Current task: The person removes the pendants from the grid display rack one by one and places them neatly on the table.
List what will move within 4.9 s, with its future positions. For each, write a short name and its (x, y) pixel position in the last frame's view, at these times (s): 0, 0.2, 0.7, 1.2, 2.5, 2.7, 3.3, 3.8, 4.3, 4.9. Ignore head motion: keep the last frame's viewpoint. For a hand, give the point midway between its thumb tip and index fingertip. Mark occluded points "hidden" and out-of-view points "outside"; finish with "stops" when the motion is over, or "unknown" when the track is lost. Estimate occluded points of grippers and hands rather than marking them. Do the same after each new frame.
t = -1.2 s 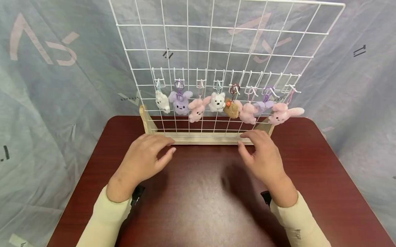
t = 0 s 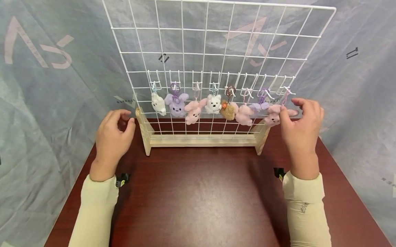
pink plush bunny keychain: (274, 115) (274, 115) (274, 115) (274, 116) (284, 112) (285, 114) (272, 125) (257, 145) (255, 161) (254, 174)
left hand: (131, 115) (129, 108) (134, 98) (141, 102) (142, 106) stops
right hand: (289, 104) (286, 104) (281, 107) (285, 107) (297, 100) (297, 102) (282, 119) (263, 139) (257, 153) (256, 164)

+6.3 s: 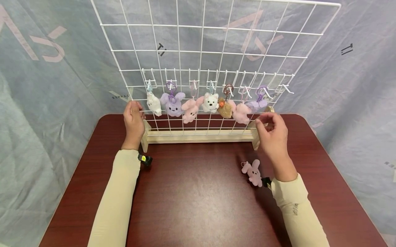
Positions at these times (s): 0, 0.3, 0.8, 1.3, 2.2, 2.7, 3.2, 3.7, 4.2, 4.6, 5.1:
purple plush bunny keychain: (257, 105) (257, 105) (253, 105) (252, 104) (256, 110) (261, 112) (264, 117) (257, 128) (259, 135) (257, 143) (250, 150)
right hand: (260, 118) (263, 105) (261, 98) (260, 98) (265, 104) (267, 105) (271, 108) (263, 116) (265, 118) (256, 131) (250, 135)

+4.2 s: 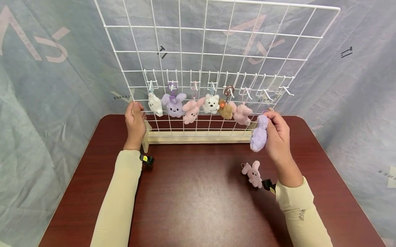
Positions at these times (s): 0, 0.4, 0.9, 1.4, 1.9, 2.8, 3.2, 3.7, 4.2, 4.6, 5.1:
purple plush bunny keychain: (259, 137) (257, 144) (250, 151) (244, 157) (234, 160) (238, 179) (238, 178) (238, 174) stops
right hand: (265, 119) (256, 132) (250, 137) (244, 144) (239, 153) (239, 170) (238, 167) (239, 163) (239, 142) (248, 123) (256, 115)

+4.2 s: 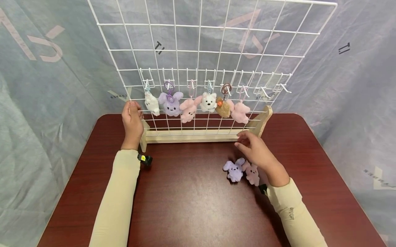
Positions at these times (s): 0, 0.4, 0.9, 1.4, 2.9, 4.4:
pink plush bunny keychain: (239, 113) (241, 110) (241, 111) (241, 117) (242, 121) (227, 136)
right hand: (238, 140) (246, 121) (253, 113) (246, 119) (243, 123) (235, 127)

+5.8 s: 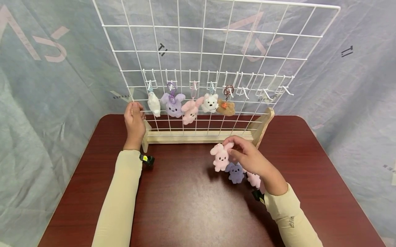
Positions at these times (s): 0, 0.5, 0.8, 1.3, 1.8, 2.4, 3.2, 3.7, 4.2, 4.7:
pink plush bunny keychain: (221, 158) (221, 164) (222, 169) stops
right hand: (227, 149) (227, 154) (227, 158) (226, 162) (226, 161) (224, 161) (224, 160) (220, 148) (225, 122) (230, 110)

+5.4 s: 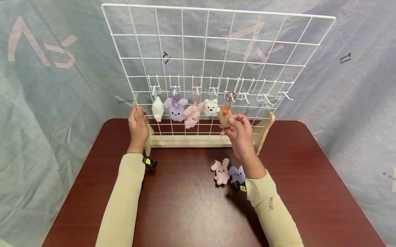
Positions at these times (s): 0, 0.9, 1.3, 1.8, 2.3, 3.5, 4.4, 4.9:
brown plush animal keychain: (225, 117) (223, 115) (221, 117) (224, 122) (226, 126) (228, 129) (219, 130) (217, 129)
right hand: (233, 119) (230, 112) (228, 112) (225, 114) (226, 115) (229, 118) (219, 131) (216, 130)

